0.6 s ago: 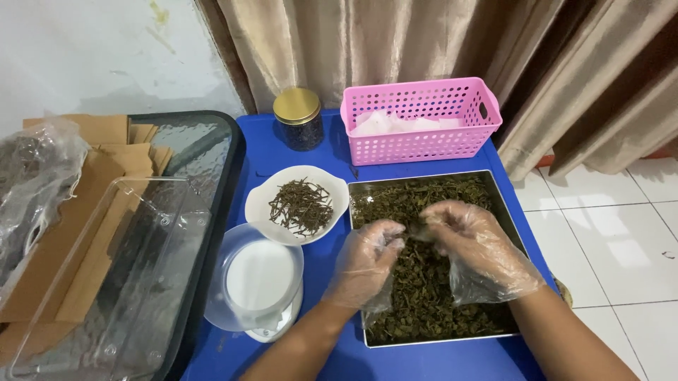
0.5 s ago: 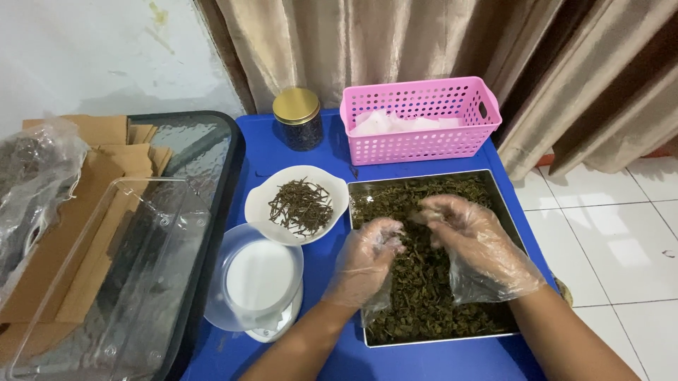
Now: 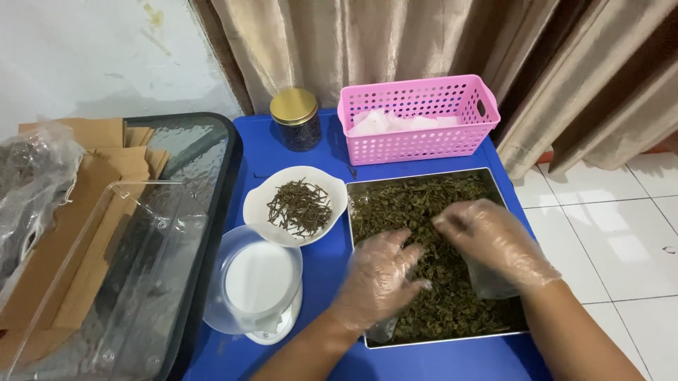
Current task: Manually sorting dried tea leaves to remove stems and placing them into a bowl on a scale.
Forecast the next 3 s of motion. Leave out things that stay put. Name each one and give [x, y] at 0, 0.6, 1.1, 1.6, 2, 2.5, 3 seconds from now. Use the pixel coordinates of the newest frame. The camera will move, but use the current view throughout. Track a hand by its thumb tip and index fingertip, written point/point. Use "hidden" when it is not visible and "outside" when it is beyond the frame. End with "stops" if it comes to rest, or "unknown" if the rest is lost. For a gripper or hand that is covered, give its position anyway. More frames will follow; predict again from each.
left hand: [427, 283]/[419, 247] [400, 267]/[415, 252] [398, 262]/[415, 252] [400, 269]/[413, 256] [403, 270]/[415, 258] stops
right hand: [435, 225]/[434, 229] [442, 213]/[437, 216] [430, 245]/[454, 255] [433, 242]/[448, 253] [445, 225]/[441, 231] [445, 222]/[439, 213] [435, 217]/[430, 225]

